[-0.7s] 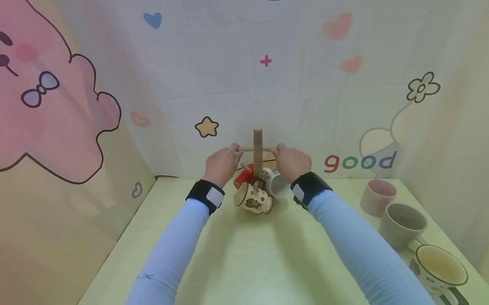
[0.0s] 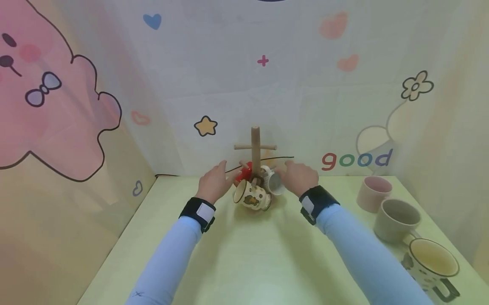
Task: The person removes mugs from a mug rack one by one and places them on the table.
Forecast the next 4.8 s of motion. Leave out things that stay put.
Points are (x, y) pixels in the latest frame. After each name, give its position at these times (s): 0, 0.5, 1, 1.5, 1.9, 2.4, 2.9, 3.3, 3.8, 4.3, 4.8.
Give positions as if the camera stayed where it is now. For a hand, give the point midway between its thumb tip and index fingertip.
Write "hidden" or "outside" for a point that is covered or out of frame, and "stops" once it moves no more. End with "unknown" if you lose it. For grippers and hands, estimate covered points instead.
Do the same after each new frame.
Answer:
left hand: (237, 167) (235, 184) (240, 193) (248, 196) (252, 195) (254, 194) (254, 193) (252, 192) (250, 192) stops
right hand: (283, 167) (287, 190) (289, 207) (288, 210) (288, 211) (291, 217) (293, 228) stops

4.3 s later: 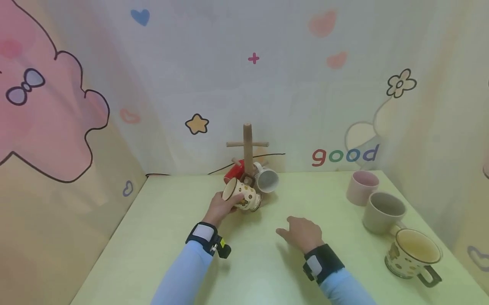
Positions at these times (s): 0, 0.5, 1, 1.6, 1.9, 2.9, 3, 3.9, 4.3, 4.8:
cream patterned mug: (242, 195) (243, 195) (238, 199) (234, 204) (237, 206) (255, 214) (257, 216) (265, 223) (269, 222) (283, 212)
left hand: (243, 191) (242, 192) (237, 194) (234, 199) (238, 199) (261, 206) (262, 208) (267, 217) (265, 213) (248, 222)
right hand: (284, 222) (286, 223) (295, 218) (294, 217) (291, 216) (284, 216) (283, 217) (278, 227) (281, 225) (293, 216)

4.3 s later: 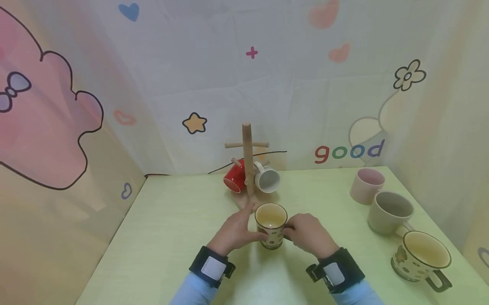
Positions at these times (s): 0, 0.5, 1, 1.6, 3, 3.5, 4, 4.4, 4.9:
cream patterned mug: (271, 225) (285, 214) (307, 201) (331, 187) (339, 183) stops
left hand: (267, 215) (250, 225) (248, 226) (248, 228) (248, 231) (248, 231) (248, 231) (248, 230) (245, 226)
right hand: (284, 228) (296, 219) (315, 207) (337, 195) (345, 190) (344, 190) (343, 191) (341, 193) (339, 200)

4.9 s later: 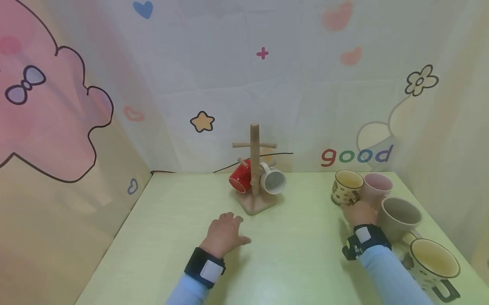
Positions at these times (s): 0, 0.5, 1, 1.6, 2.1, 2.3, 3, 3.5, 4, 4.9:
left hand: (249, 227) (245, 219) (241, 208) (237, 194) (238, 176) (239, 170) (244, 161) (247, 162) (246, 164) (242, 170)
right hand: (345, 204) (337, 207) (320, 201) (297, 195) (274, 192) (265, 192) (254, 185) (250, 187) (250, 188) (265, 188)

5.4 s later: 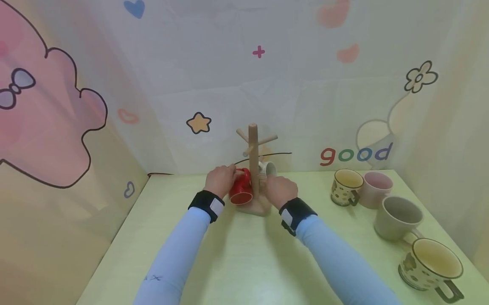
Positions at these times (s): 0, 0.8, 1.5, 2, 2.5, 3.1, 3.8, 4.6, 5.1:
red mug: (241, 188) (241, 188) (241, 188) (241, 188) (241, 188) (241, 188) (241, 188) (241, 199) (243, 197)
left hand: (241, 174) (243, 179) (245, 181) (246, 180) (241, 185) (229, 187) (233, 199) (238, 195) (241, 194)
right hand: (269, 188) (271, 179) (272, 175) (273, 173) (279, 177) (287, 197) (286, 222) (289, 225) (291, 225)

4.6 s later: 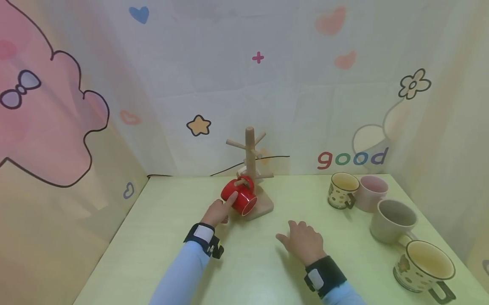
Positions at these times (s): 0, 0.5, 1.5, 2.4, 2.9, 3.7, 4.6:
red mug: (239, 197) (240, 197) (239, 198) (234, 195) (226, 199) (233, 207) (258, 212)
left hand: (236, 197) (239, 195) (240, 191) (234, 190) (227, 194) (234, 200) (260, 208)

